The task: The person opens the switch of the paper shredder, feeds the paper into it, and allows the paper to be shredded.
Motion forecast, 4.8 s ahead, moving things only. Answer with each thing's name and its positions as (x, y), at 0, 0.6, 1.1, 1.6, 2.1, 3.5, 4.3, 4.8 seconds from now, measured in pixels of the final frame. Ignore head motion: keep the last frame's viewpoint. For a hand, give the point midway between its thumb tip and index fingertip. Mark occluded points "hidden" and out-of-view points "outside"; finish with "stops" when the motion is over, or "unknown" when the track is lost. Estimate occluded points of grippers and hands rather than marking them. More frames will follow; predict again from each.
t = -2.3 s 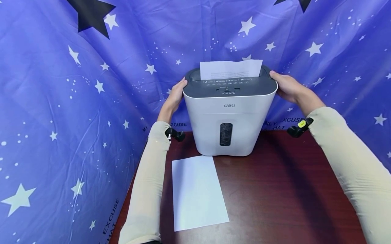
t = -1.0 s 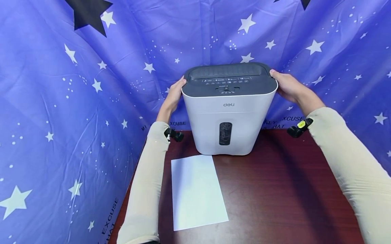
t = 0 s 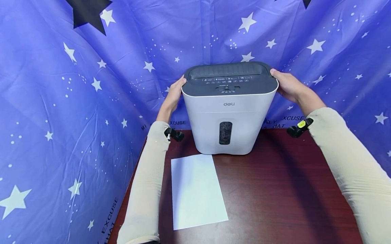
left hand: (190, 75) (190, 75) (190, 76) (181, 95) (179, 142) (173, 171) (176, 175) (178, 178)

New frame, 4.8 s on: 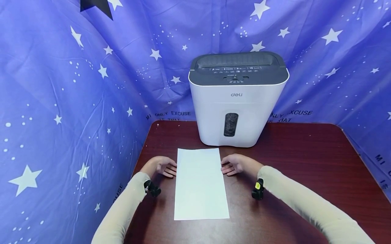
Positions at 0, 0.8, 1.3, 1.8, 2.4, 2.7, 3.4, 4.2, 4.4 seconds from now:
blank white sheet of paper: (200, 182) (201, 183) (202, 179) (204, 177) (207, 170) (209, 162) (217, 127) (234, 63) (236, 49)
left hand: (182, 168) (184, 169) (184, 168) (188, 166) (186, 173) (187, 167) (191, 136) (199, 74) (200, 65)
right hand: (226, 165) (227, 167) (229, 169) (228, 171) (232, 166) (236, 161) (249, 126) (277, 67) (282, 57)

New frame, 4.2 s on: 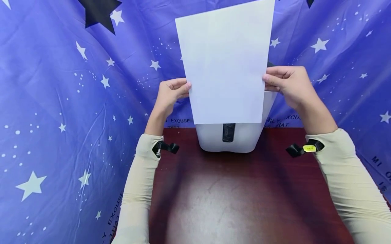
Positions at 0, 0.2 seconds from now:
blank white sheet of paper: (227, 71) (229, 59)
left hand: (196, 82) (197, 74)
right hand: (268, 74) (271, 65)

